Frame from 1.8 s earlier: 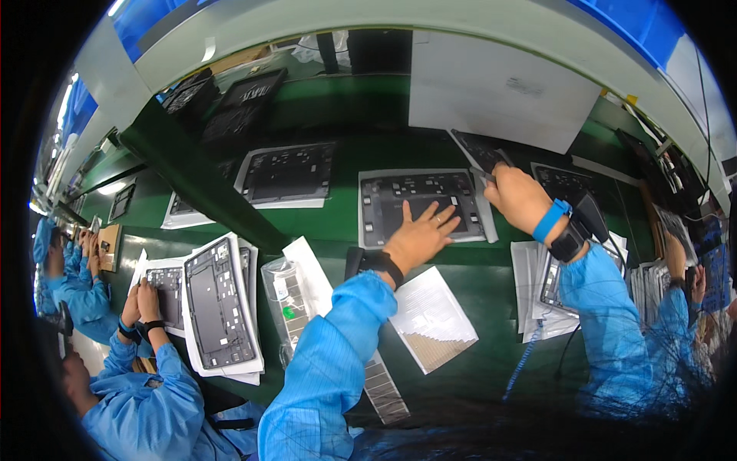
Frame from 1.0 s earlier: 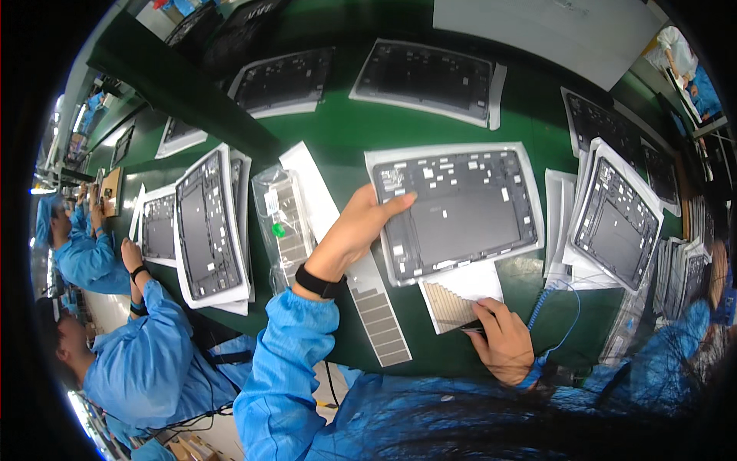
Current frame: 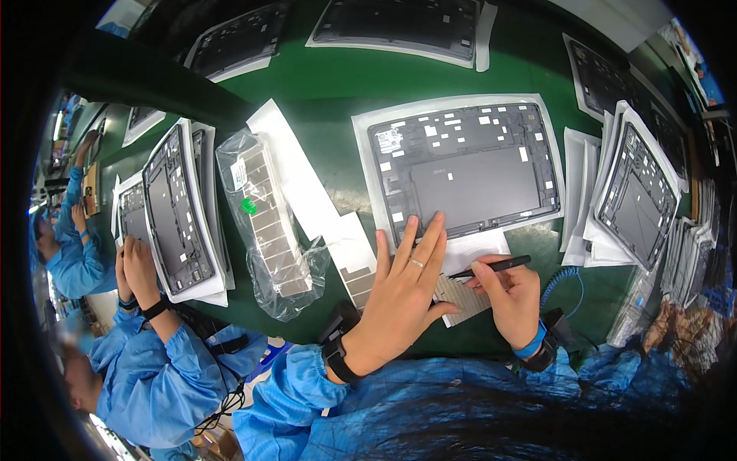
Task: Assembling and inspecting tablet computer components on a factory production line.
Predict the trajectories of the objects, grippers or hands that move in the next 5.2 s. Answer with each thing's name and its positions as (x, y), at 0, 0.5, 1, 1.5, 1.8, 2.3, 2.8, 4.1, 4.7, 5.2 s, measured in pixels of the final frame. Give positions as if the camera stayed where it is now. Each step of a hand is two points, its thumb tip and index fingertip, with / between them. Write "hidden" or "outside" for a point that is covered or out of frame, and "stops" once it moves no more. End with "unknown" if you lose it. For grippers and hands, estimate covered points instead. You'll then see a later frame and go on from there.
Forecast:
black tweezers: (492, 267) (497, 146) (476, 123) (469, 125) (470, 125) (511, 124) (384, 240) (568, 159) stops
left hand: (450, 313)/(442, 230) (463, 271)/(433, 194) (458, 215)/(426, 146) (452, 218)/(428, 146) (455, 217)/(432, 141) (460, 212)/(429, 134) (375, 294)/(357, 223) (526, 220)/(517, 155) (519, 213)/(516, 155) (520, 211)/(518, 153)
right hand: (476, 268)/(475, 265) (482, 134)/(478, 138) (455, 115)/(455, 119) (452, 116)/(453, 121) (451, 117)/(452, 121) (513, 116)/(499, 112) (375, 260)/(378, 246) (561, 149)/(558, 150) (551, 150)/(549, 151) (554, 149)/(552, 150)

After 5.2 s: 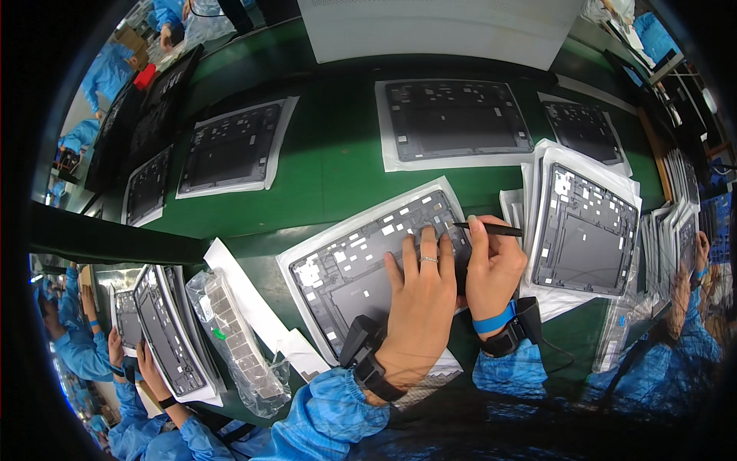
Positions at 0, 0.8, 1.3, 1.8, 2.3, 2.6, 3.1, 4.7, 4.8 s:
dark tablet housing on white liner: (378, 274) (378, 274) (395, 275) (390, 269) (362, 193) (335, 155) (248, 183) stops
dark tablet housing on white liner: (453, 118) (453, 118) (453, 118) (453, 118) (391, 88) (388, 98) (368, 266) (379, 303) (379, 303)
black tweezers: (488, 228) (491, 227) (545, 272) (484, 201) (444, 161) (427, 146) (426, 340) (383, 255) (381, 253)
left hand: (458, 291)/(441, 238) (456, 286)/(449, 236) (479, 291)/(469, 236) (443, 305)/(447, 271) (402, 238)/(419, 212) (382, 178)/(387, 155) (335, 289)/(337, 257) (390, 336)/(349, 296) (391, 336)/(349, 295)
right hand: (475, 222)/(476, 222) (478, 222)/(476, 224) (524, 256)/(508, 236) (436, 166)/(432, 157) (426, 121)/(421, 114) (446, 130)/(424, 112) (442, 312)/(412, 291) (354, 256)/(364, 253) (354, 254)/(364, 252)

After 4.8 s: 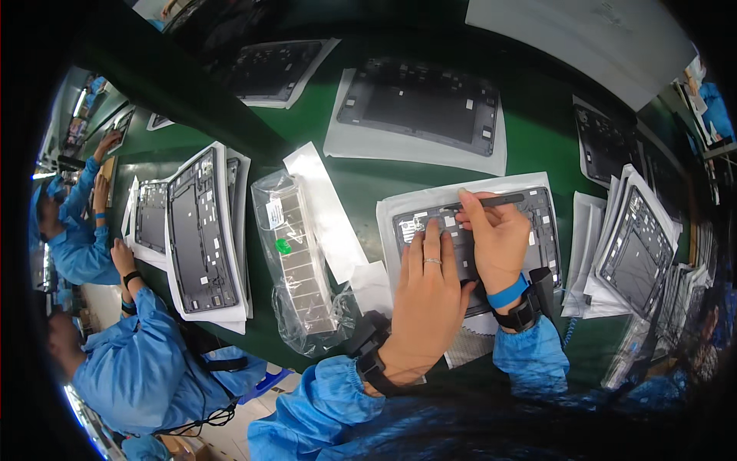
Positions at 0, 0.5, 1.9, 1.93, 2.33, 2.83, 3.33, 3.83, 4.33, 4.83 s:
black tweezers: (487, 203) (485, 200) (371, 287) (368, 287) (528, 247) (571, 231) stops
left hand: (467, 286)/(445, 234) (467, 283)/(448, 228) (419, 370)/(405, 331) (419, 370)/(405, 331) (444, 366)/(420, 326) (525, 297)/(528, 249) (523, 299)/(527, 249) unknown
right hand: (464, 196)/(467, 198) (462, 196)/(468, 194) (362, 308)/(373, 294) (361, 307)/(373, 294) (509, 241)/(506, 239) (561, 218)/(559, 221) stops

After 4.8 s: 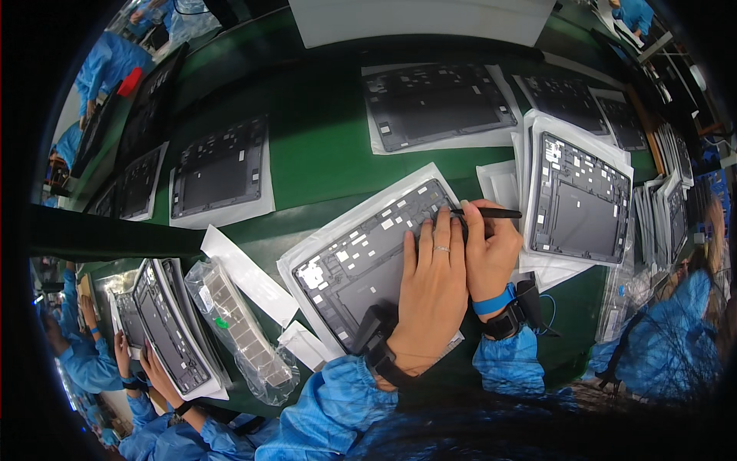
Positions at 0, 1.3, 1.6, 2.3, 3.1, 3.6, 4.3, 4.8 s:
dark tablet housing on white liner: (382, 264) (382, 271) (382, 223) (239, 163) stops
dark tablet housing on white liner: (439, 106) (402, 98) (435, 61) (421, 96) (395, 246) (385, 250) stops
black tweezers: (487, 212) (325, 131) (480, 77) (467, 202) (441, 319) (431, 319) (378, 191) (377, 193)
left hand: (459, 264)/(452, 221) (307, 265)/(295, 257) (287, 188)/(278, 184) (360, 88)/(364, 87) (349, 293)/(309, 251) (394, 354)/(366, 298) (395, 293)/(350, 238) (395, 295)/(352, 240)
right hand: (468, 206)/(472, 206) (349, 132)/(356, 126) (480, 91)/(486, 88) (443, 153)/(449, 134) (430, 323)/(428, 312) (416, 326)/(417, 319) (361, 192)/(364, 191) (360, 197)/(363, 194)

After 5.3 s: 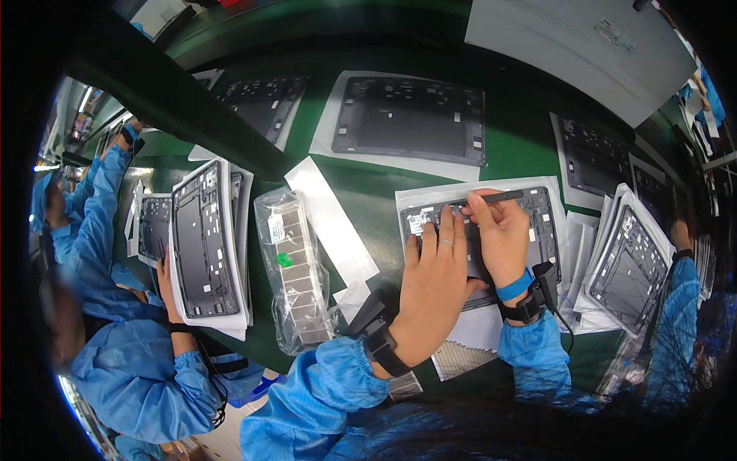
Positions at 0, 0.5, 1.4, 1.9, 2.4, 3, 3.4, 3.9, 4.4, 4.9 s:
dark tablet housing on white liner: (480, 250) (480, 250) (480, 250) (475, 251) (471, 251) (466, 248) (466, 248) (470, 251) (462, 242) (456, 123)
dark tablet housing on white liner: (593, 156) (593, 156) (593, 156) (593, 156) (593, 156) (593, 156) (593, 156) (593, 156) (527, 138) (559, 96)
black tweezers: (487, 199) (433, 309) (476, 275) (568, 230) (564, 232) (560, 232) (560, 232) (572, 202) (584, 165) (594, 122)
left hand: (476, 282)/(454, 219) (403, 380)/(376, 332) (420, 375)/(391, 321) (480, 323)/(480, 280) (519, 289)/(522, 242) (518, 288)/(519, 245) (527, 277)/(535, 233) (519, 300)/(527, 258) (506, 290)/(519, 266) (480, 166)/(496, 154)
right hand: (470, 198)/(471, 195) (415, 325)/(416, 312) (460, 289)/(458, 278) (560, 224)/(561, 221) (553, 228)/(555, 225) (552, 229)/(553, 227) (550, 230)/(554, 225) (594, 175)/(588, 164) (478, 142)/(491, 139) (594, 129)/(596, 125)

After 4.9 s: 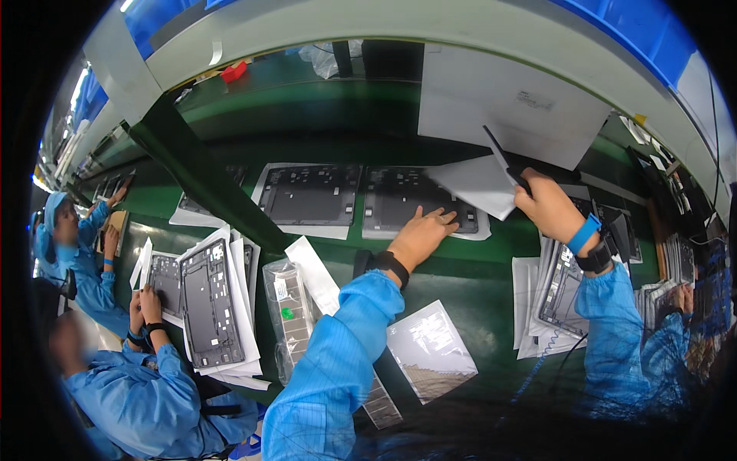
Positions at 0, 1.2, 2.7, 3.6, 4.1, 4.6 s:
dark tablet housing on white liner: (417, 202) (353, 192) stops
dark tablet housing on white liner: (504, 161) (424, 293) (428, 303) stops
black tweezers: (518, 181) (460, 361) (427, 265) (426, 263) (448, 259) (370, 348)
left hand: (438, 235)/(451, 223) (388, 305)/(378, 289) (421, 336)/(399, 296) (425, 325)/(402, 284) (415, 336)/(392, 298) (373, 397)/(350, 355)
right hand: (517, 187)/(522, 183) (449, 362)/(445, 358) (413, 263)/(416, 264) (411, 264)/(413, 263) (427, 259)/(427, 257) (363, 361)/(366, 353)

